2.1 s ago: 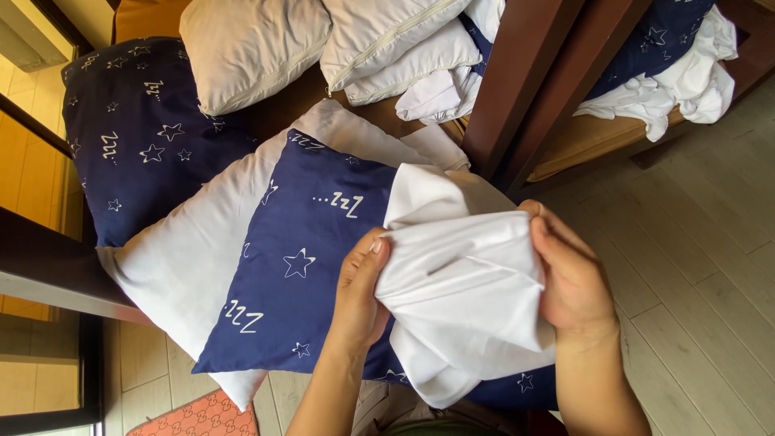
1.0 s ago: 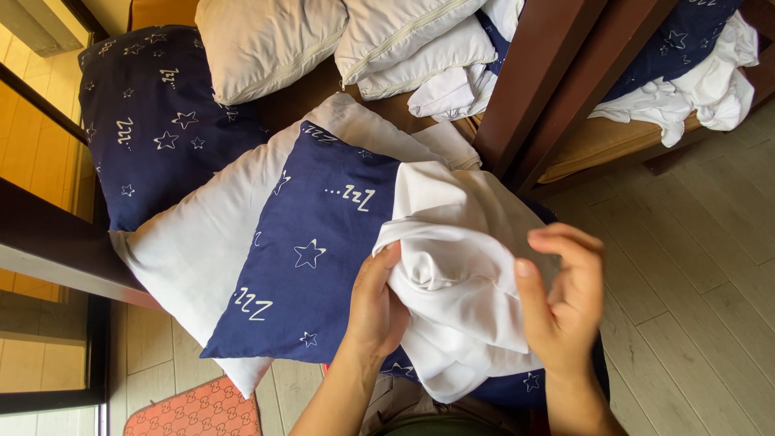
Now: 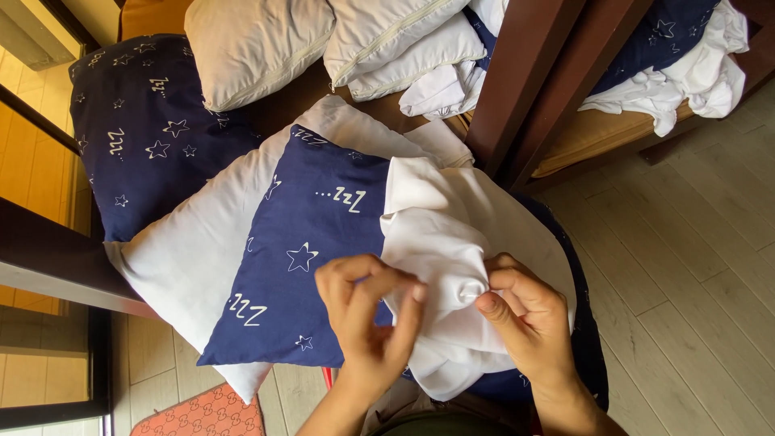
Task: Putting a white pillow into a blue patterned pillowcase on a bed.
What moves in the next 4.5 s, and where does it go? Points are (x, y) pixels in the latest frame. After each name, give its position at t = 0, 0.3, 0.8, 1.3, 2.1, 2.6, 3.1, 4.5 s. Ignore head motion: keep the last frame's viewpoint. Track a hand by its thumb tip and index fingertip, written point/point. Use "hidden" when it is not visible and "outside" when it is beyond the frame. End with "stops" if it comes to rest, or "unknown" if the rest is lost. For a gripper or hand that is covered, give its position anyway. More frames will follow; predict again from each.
white pillowcase: (460, 269) (459, 260) (424, 280) (392, 303) (427, 314) (441, 290) (408, 233) (412, 234)
left hand: (415, 283)/(406, 283) (454, 302)/(448, 286) (249, 280)/(237, 278) (265, 250)/(261, 230) (421, 354)/(412, 318) (350, 276)/(365, 247) (348, 248)/(348, 237) (367, 193)/(371, 188)
right hand: (480, 301)/(473, 298) (474, 302)/(466, 296) (489, 263)/(484, 231) (417, 406)/(400, 370) (459, 298)/(447, 280) (520, 261)/(535, 254) (485, 232)/(474, 227) (511, 160)/(504, 159)

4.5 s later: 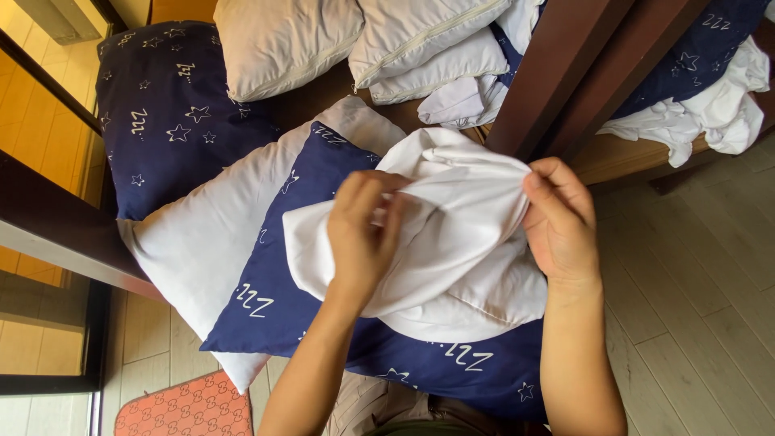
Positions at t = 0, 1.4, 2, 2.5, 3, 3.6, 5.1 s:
white pillowcase: (436, 236) (427, 240) (434, 247) (428, 248) (431, 243) (431, 255) (436, 158)
left hand: (397, 192)/(402, 188) (454, 236)/(440, 216) (399, 208)/(405, 220) (410, 211)/(409, 210) (431, 243)/(420, 239) (331, 277)/(330, 285) (400, 140)/(409, 116)
right hand: (539, 174)/(532, 171) (512, 196)/(491, 182) (521, 198)/(532, 190) (448, 249)/(445, 248) (460, 240)/(456, 241) (537, 224)/(532, 224) (471, 195)/(499, 137)

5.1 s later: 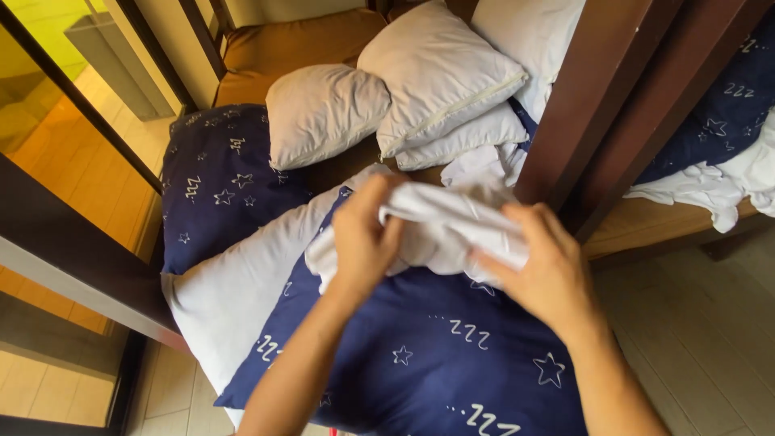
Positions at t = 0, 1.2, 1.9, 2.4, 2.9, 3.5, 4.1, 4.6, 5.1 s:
white pillowcase: (436, 228) (354, 162) (357, 121) (345, 203) (389, 237) (377, 229) (393, 225) (355, 188) (390, 216)
navy pillow with stars and Zzz pattern: (424, 345) (424, 345) (424, 345) (424, 345) (473, 366) (462, 367) (455, 363) (457, 366) (432, 375)
left hand: (404, 210)/(411, 190) (323, 75)/(313, 100) (249, 53)/(236, 34) (304, 251)/(264, 220) (391, 336)/(372, 329) (387, 296)/(366, 287) (359, 208)/(361, 197) (277, 132)/(274, 119) (404, 172)/(400, 161)
right hand: (477, 262)/(501, 208) (440, 184)/(447, 185) (466, 70)/(467, 12) (429, 226)/(441, 215) (512, 267)/(513, 276) (424, 234)/(446, 237) (432, 262)/(450, 240) (466, 273)/(470, 258) (430, 309)/(419, 274)

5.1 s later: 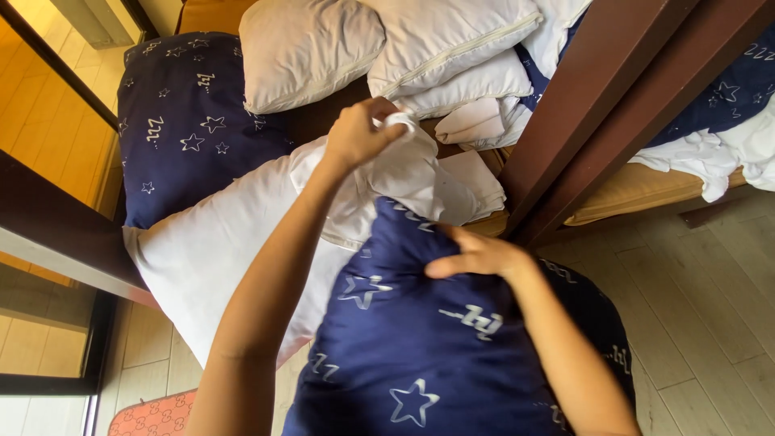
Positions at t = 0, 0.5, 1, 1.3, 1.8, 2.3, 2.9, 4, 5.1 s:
white pillowcase: (387, 176) (398, 161) (364, 154) (321, 175) (351, 194) (377, 194) (371, 191) (333, 198) (373, 230)
navy pillow with stars and Zzz pattern: (430, 351) (412, 331) (412, 331) (412, 331) (449, 321) (484, 309) (499, 306) (492, 300) (514, 320)
left hand: (403, 124)/(399, 111) (408, 142)/(397, 137) (271, 186)/(277, 165) (251, 201)/(254, 182) (285, 250)/(273, 240) (327, 280)/(322, 255) (337, 262)/(340, 256) (377, 255)/(381, 269) (414, 366)/(411, 350)
right hand: (428, 281)/(416, 240) (381, 195)/(392, 185) (449, 136)/(446, 131) (396, 162)/(393, 153) (465, 178)/(469, 162) (531, 165)/(533, 159) (410, 304)/(376, 248) (405, 216)/(398, 180) (466, 240)/(452, 236)

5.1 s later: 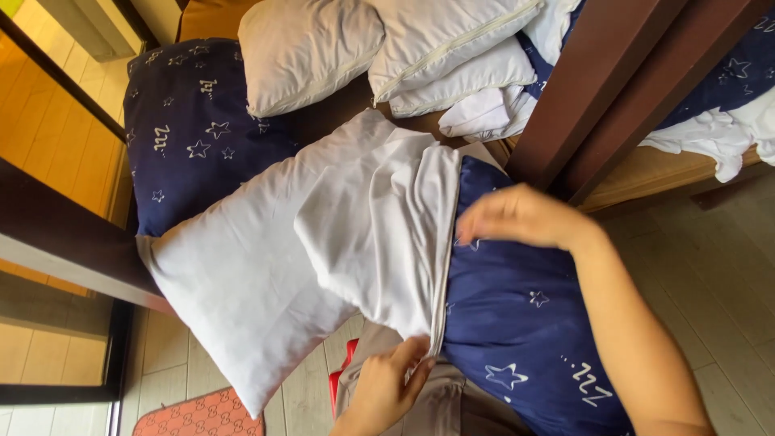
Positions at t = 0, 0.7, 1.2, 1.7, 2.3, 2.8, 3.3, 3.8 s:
white pillowcase: (381, 230) (385, 253) (362, 273) (389, 252) (377, 174) (359, 142) (421, 115) (422, 79)
navy pillow with stars and Zzz pattern: (527, 315) (508, 305) (470, 335) (456, 367) (475, 287) (490, 245) (467, 267) (458, 274)
left hand: (428, 364)/(424, 349) (412, 327)/(417, 330) (419, 189)/(410, 191) (549, 261)/(538, 262) (514, 257)/(504, 221) (424, 256)/(455, 235) (358, 218)/(373, 212) (365, 261)/(385, 251)
right hand: (474, 236)/(460, 233) (548, 215)/(506, 190) (447, 288)/(454, 246) (446, 246)/(451, 250) (473, 227)/(475, 223) (475, 174)/(477, 166) (493, 173)/(498, 165) (528, 172)/(525, 153)

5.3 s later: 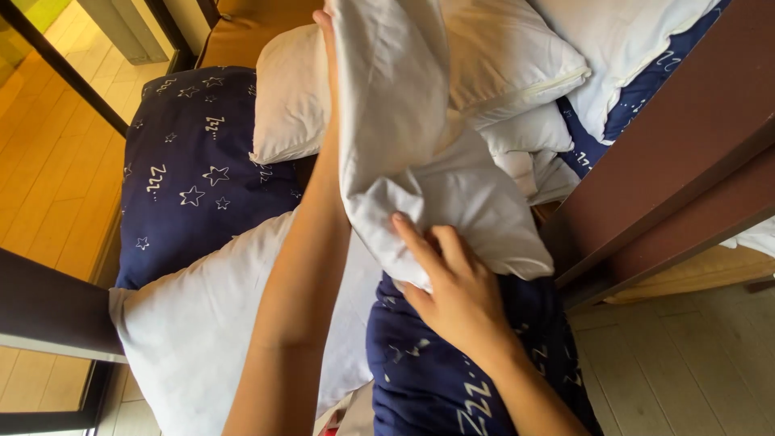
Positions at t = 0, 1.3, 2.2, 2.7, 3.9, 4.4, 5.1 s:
white pillowcase: (418, 163) (421, 211) (385, 201) (363, 210) (375, 194) (371, 213) (381, 209)
navy pillow with stars and Zzz pattern: (466, 339) (477, 353) (455, 339) (420, 337) (411, 313) stops
left hand: (310, 41)/(332, 36) (424, 314)/(405, 324) (275, 126)/(277, 129) (310, 266)/(314, 255) (361, 234)/(350, 256) (364, 288)/(359, 281) (374, 292)/(363, 286)
right hand: (410, 285)/(399, 220) (444, 186)/(441, 191) (402, 228)/(393, 220) (383, 213)/(370, 206) (404, 203)/(397, 214) (399, 231)/(400, 241) (465, 194)/(461, 191)

